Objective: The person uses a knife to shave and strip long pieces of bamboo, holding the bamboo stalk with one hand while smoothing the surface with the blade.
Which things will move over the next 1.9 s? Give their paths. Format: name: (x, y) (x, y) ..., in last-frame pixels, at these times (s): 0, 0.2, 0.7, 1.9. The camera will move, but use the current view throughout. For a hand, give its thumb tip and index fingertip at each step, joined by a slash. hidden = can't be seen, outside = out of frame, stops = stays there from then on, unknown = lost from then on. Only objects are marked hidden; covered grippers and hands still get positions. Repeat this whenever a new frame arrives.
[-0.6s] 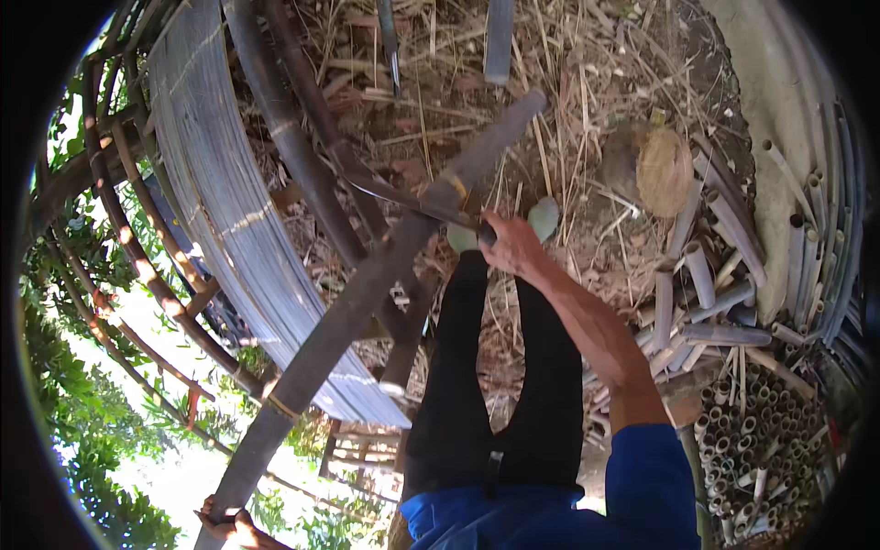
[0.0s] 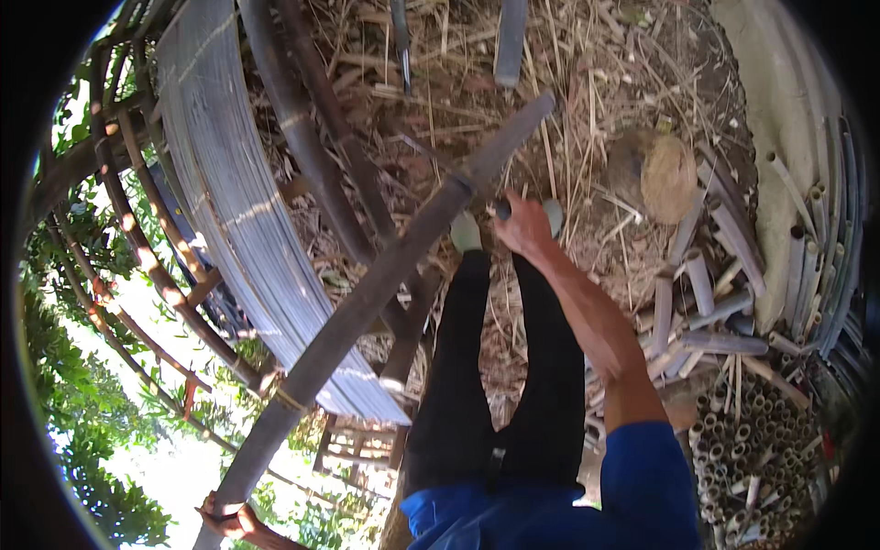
large dark-handled knife: (461, 183) (486, 193) (480, 181) (595, 323)
right hand: (495, 221)/(501, 202) (501, 219)/(507, 203) (504, 218)/(509, 197) (573, 376)/(611, 331)

